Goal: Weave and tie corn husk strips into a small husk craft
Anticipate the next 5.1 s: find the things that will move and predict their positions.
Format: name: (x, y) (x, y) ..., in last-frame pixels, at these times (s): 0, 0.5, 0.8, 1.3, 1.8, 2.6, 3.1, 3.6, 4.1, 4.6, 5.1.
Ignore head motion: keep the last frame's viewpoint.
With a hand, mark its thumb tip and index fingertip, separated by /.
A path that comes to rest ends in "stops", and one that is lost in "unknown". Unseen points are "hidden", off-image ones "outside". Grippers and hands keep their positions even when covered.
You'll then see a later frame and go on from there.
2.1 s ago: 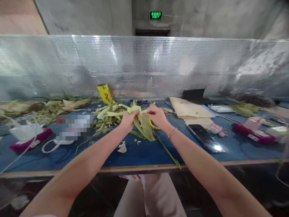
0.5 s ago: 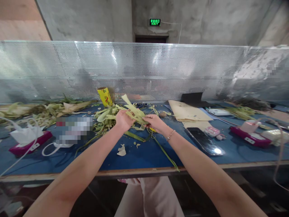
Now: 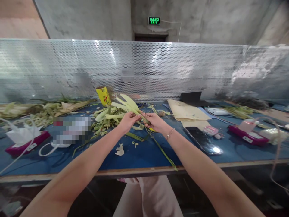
pale green corn husk strip bundle: (134, 109) (133, 110) (132, 109) (133, 107) (134, 107) (127, 103) (133, 106) (132, 108) (128, 104) stops
scissors with yellow and red handles: (150, 128) (150, 128) (150, 128) (150, 128) (150, 128) (150, 128) (150, 128) (151, 125) (158, 115) (164, 112) (161, 129)
left hand: (142, 115)/(143, 113) (139, 113)/(138, 115) (138, 111)/(135, 115) (141, 114)/(140, 112) (140, 113)/(139, 115) (129, 106)/(130, 109) (133, 110)/(131, 110) (132, 111)/(130, 110) (126, 108)/(124, 108) stops
right hand: (140, 115)/(142, 118) (140, 115)/(144, 122) (140, 117)/(142, 122) (139, 116)/(142, 120) (140, 118)/(140, 122) (157, 119)/(156, 121) (154, 121)/(153, 120) (152, 126)/(154, 121) (162, 116)/(161, 112) (168, 112)/(166, 111) (168, 128)/(162, 124)

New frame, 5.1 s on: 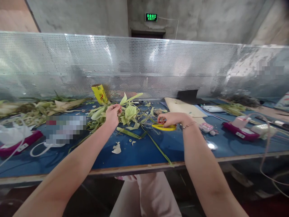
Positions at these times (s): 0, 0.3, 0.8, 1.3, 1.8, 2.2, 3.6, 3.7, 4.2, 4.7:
pale green corn husk strip bundle: (123, 103) (124, 103) (125, 103) (126, 104) (133, 103) (134, 103) (140, 113) (141, 113) (142, 118) (138, 109)
thin brown twine: hidden hidden (145, 123) (156, 110) (153, 109) (143, 110) hidden hidden (145, 112) (144, 113)
left hand: (121, 105)/(119, 106) (121, 106)/(120, 106) (122, 106)/(120, 106) (124, 106)/(122, 107) (130, 107)/(127, 107) (130, 107)/(128, 106) (141, 118)/(140, 115) (141, 118)/(141, 116) (138, 117)/(138, 112) (133, 109)/(131, 108)
right hand: (165, 126)/(159, 122) (161, 116)/(157, 115) (147, 119)/(145, 122) (166, 93)/(166, 102) (166, 93)/(161, 96) (150, 117)/(146, 117) (142, 114)/(137, 115) (142, 114)/(137, 115) (150, 112)/(148, 112) (137, 119)/(138, 119)

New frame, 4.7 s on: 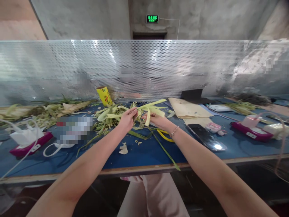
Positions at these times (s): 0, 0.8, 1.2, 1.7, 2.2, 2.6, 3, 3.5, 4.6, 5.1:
pale green corn husk strip bundle: (143, 110) (139, 104) (139, 105) (139, 104) (141, 106) (144, 108) (145, 108) (144, 108) (145, 106) (146, 106)
thin brown twine: (150, 114) (149, 116) (147, 119) (145, 135) (147, 132) (148, 132) (148, 132) (147, 131) (147, 127) (146, 126)
right hand: (142, 119)/(143, 120) (150, 115)/(146, 103) (151, 115)/(146, 118) (141, 128)/(145, 132) (144, 115)/(143, 112) (141, 118)/(143, 121) (141, 117)/(141, 119) (145, 120)/(148, 125) (146, 112)/(144, 113) (144, 113)/(139, 114)

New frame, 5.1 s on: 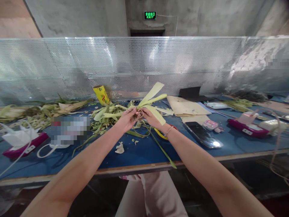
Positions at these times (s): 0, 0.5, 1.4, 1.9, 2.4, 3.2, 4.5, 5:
thin brown twine: (143, 125) (143, 125) (144, 130) (144, 129) (144, 129) (145, 129) (147, 126) (152, 137)
right hand: (141, 112)/(136, 112) (142, 110)/(141, 113) (141, 119)/(135, 116) (145, 117)/(138, 115) (145, 117)/(139, 119) (142, 115)/(142, 119) (147, 115)/(137, 110) (147, 107)/(140, 114)

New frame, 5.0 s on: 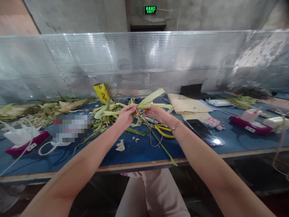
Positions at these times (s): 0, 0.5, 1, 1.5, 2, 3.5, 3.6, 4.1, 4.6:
left hand: (137, 108)/(137, 106) (139, 110)/(141, 107) (142, 114)/(143, 110) (141, 114)/(142, 110) (141, 110)/(139, 109) (141, 109)/(140, 109) (141, 109)/(139, 109) (140, 108)/(139, 108) (142, 109)/(140, 109)

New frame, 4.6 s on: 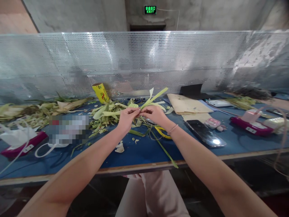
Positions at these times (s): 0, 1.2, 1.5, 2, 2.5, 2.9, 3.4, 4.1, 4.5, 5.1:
thin brown twine: (152, 132) (152, 132) (152, 133) (152, 134) (152, 134) (152, 135) (151, 135) (152, 135) (151, 134) (144, 137)
right hand: (140, 114)/(141, 116) (143, 111)/(144, 112) (142, 112)/(143, 113) (142, 114)/(142, 115) (143, 112)/(140, 114) (144, 111)/(143, 113) (144, 109)/(147, 115) (142, 111)/(141, 115) (139, 113)/(140, 110) (136, 119)/(137, 115)

